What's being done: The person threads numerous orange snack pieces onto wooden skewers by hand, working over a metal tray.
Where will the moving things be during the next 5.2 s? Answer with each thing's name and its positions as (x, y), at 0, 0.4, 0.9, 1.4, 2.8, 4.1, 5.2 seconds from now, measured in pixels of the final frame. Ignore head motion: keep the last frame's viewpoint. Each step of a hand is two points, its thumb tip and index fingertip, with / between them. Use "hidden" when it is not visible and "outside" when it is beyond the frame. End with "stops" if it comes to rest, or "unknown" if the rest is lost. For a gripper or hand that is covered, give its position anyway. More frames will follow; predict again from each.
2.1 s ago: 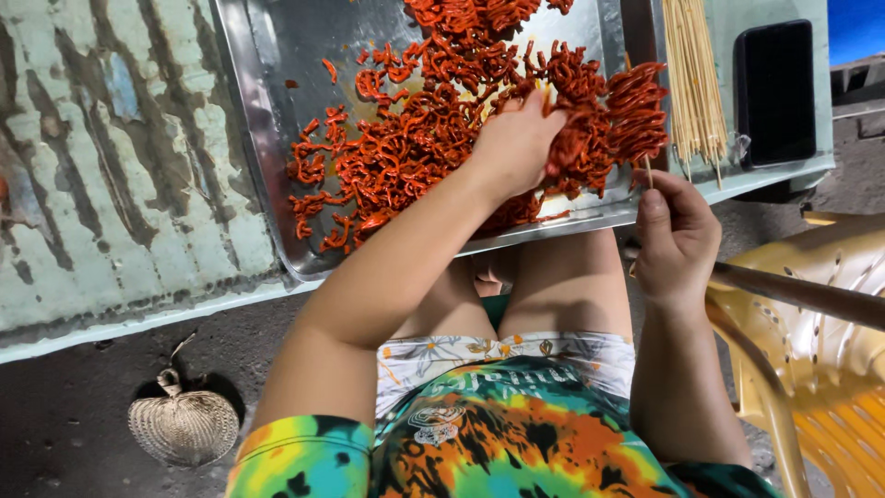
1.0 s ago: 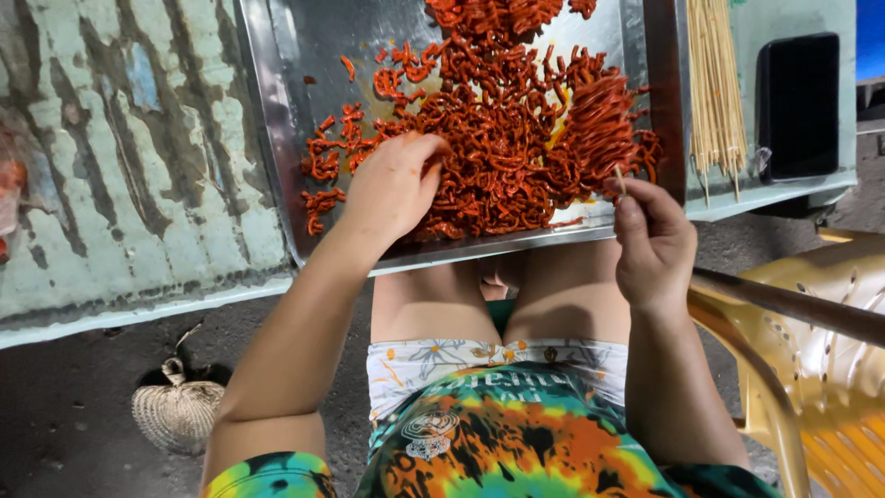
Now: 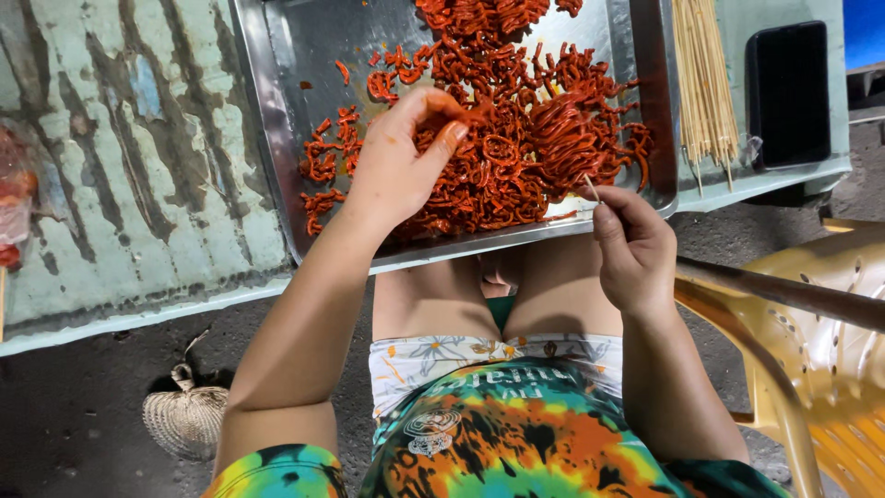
wooden skewer loaded with orange pieces: (564, 136) (539, 158) (513, 177) (507, 175) (512, 175) (506, 172) (503, 175)
orange snack strand: (463, 119) (433, 119) (442, 134) (453, 137) (455, 145) (450, 148) (461, 150)
left hand: (457, 128)/(451, 112) (432, 126)/(441, 100) (437, 141)/(442, 106) (449, 144)/(444, 107) (459, 155)/(460, 138) (441, 147)/(427, 113) (457, 156)/(458, 140)
right hand: (596, 206)/(588, 189) (588, 218)/(579, 202) (573, 227)/(567, 209) (571, 231)/(564, 211) (573, 225)/(568, 207) (566, 224)/(561, 208) (563, 222)/(558, 206)

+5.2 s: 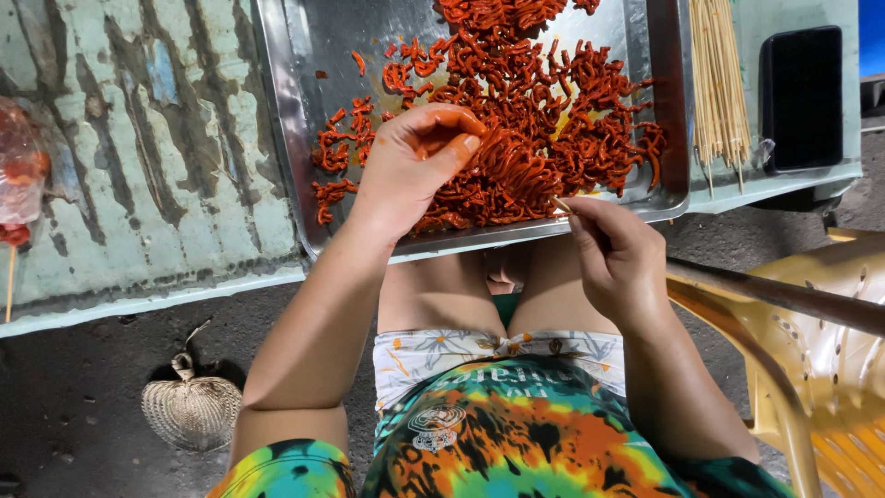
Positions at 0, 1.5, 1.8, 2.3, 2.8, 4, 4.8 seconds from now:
wooden skewer loaded with orange pieces: (517, 166) (512, 135) (508, 130) (502, 119) outside outside outside
left hand: (474, 144)/(475, 128) (535, 166)/(523, 139) (517, 151)/(510, 126) (515, 136)/(503, 99) outside (531, 140)/(532, 114) (442, 193)/(439, 166)
right hand: (575, 216)/(571, 200) (539, 194)/(538, 180) (540, 190)/(538, 176) (539, 193)/(537, 171) (574, 314)/(553, 287) (576, 304)/(559, 275) (694, 162)/(717, 139)

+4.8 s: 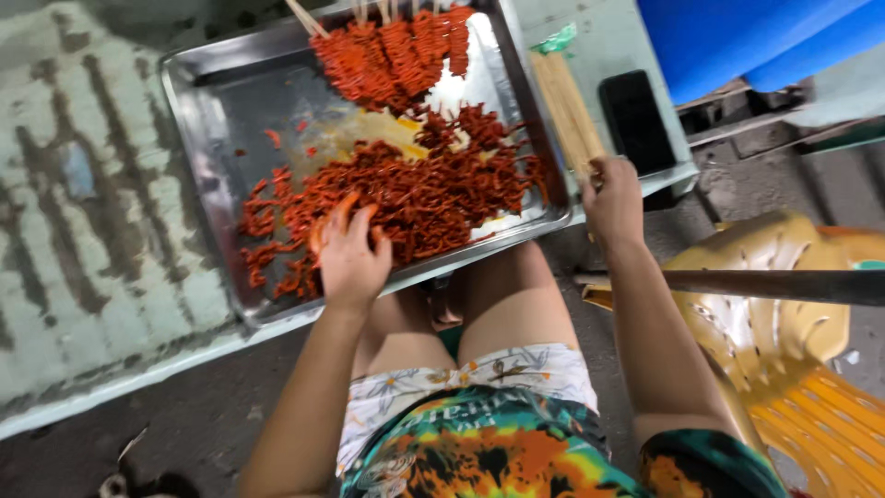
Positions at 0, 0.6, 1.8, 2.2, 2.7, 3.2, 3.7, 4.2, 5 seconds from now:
thin wooden skewer: (588, 152) (641, 212) (498, 204) (490, 204) (499, 212) (504, 203) (502, 203) (492, 169) (529, 156)
left hand: (377, 231)/(370, 208) (384, 228)/(376, 204) (391, 190)/(387, 179) (374, 197)/(380, 186) (362, 223)/(359, 203) (369, 227)/(357, 205) (378, 226)/(372, 207) (411, 181)/(380, 128) (467, 129)/(460, 92)
right hand: (582, 174)/(592, 153) (639, 228)/(647, 223) (510, 249)/(502, 215) (504, 234)/(490, 212) (512, 242)/(497, 227) (511, 243)/(498, 226) (506, 235)/(487, 224) (509, 222)/(499, 196) (535, 202)/(527, 178)

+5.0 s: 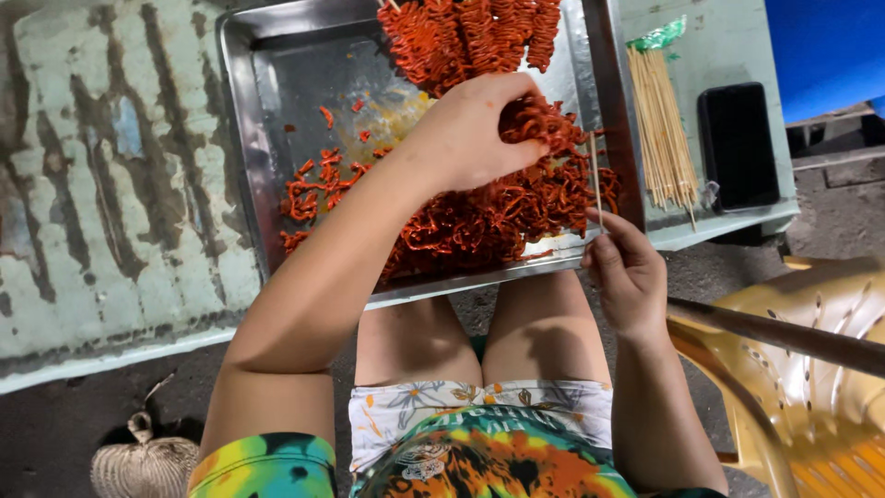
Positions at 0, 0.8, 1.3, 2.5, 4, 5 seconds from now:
thin wooden skewer: (596, 183) (584, 185) (572, 191) (528, 213) (617, 179) (594, 181)
pile of loose orange snack pieces: (467, 205) (470, 186) stops
left hand: (534, 151)/(532, 108) (441, 209)/(440, 196) (449, 196)/(452, 181) (457, 195)/(453, 186) (516, 177)/(518, 119) (410, 243)/(445, 235)
right hand: (596, 233)/(590, 205) (588, 231)/(579, 205) (582, 244)/(572, 222) (567, 263)/(551, 226) (627, 234)/(620, 208) (608, 235)/(600, 210)

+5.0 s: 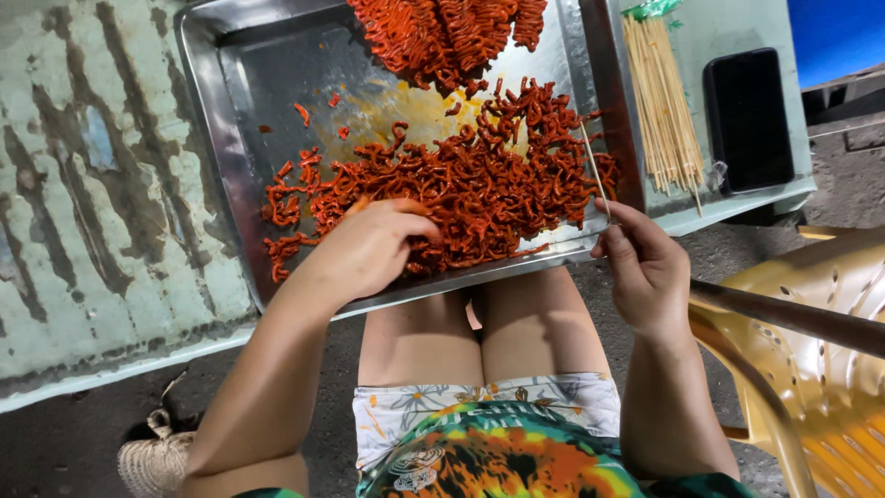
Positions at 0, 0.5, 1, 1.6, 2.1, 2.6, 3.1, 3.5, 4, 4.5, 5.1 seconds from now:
thin wooden skewer: (596, 172) (571, 181) (564, 183) (571, 184) (563, 186) (519, 204) (555, 189) (680, 190) (660, 193) (530, 213) (496, 213)
curly orange snack strand: hidden hidden hidden hidden hidden hidden hidden hidden (591, 181) (467, 182) (442, 195)
left hand: (399, 247)/(436, 236) (444, 170)/(441, 160) (456, 149)/(453, 141) (445, 149)/(445, 136) (437, 226)/(436, 207) (436, 193)/(443, 185) (466, 200)/(464, 169) (607, 202)/(604, 198) (581, 188)/(581, 180) (449, 178)/(459, 160) (424, 185)/(432, 171)
right hand: (611, 230)/(603, 202) (589, 234)/(581, 209) (587, 237)/(578, 212) (592, 239)/(584, 211) (586, 239)/(577, 212) (563, 263)/(549, 226) (587, 246)/(578, 217) (680, 230)/(677, 205) (663, 241)/(660, 214) (583, 263)/(564, 228) (555, 262)/(532, 230)

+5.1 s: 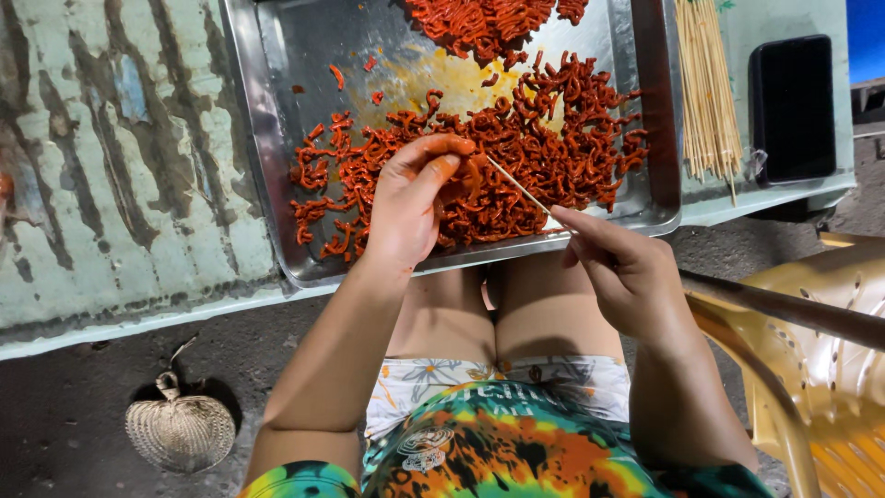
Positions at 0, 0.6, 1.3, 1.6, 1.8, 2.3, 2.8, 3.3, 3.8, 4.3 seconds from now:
thin wooden skewer: (524, 191) (514, 196) (521, 195) (520, 197) (519, 199) (515, 208) (519, 211) (513, 201) (523, 190) (554, 174)
curly orange snack strand: (469, 169) (471, 158) (480, 160) (487, 163) (490, 168) (497, 181) (499, 182) (521, 203) (532, 198) (561, 183)
pile of loose orange snack pieces: (477, 166) (477, 166) (477, 166) (477, 166) (477, 166) (477, 166) (477, 166) (477, 166) (477, 166) (510, 148)
left hand: (450, 157)/(460, 143) (463, 163)/(462, 136) (451, 157)/(465, 147) (465, 164)/(468, 152) (468, 170)/(472, 159) (484, 190)/(485, 173) (477, 178)/(482, 169) (510, 197)/(515, 191) (364, 186)/(334, 160) (493, 129)/(482, 92)
right hand: (581, 245)/(560, 210) (576, 251)/(557, 214) (587, 253)/(561, 213) (581, 249)/(559, 211) (585, 252)/(559, 212) (576, 256)/(549, 217) (560, 250)/(547, 224) (553, 239)/(549, 229) (563, 231)/(556, 220) (590, 221)/(585, 208)

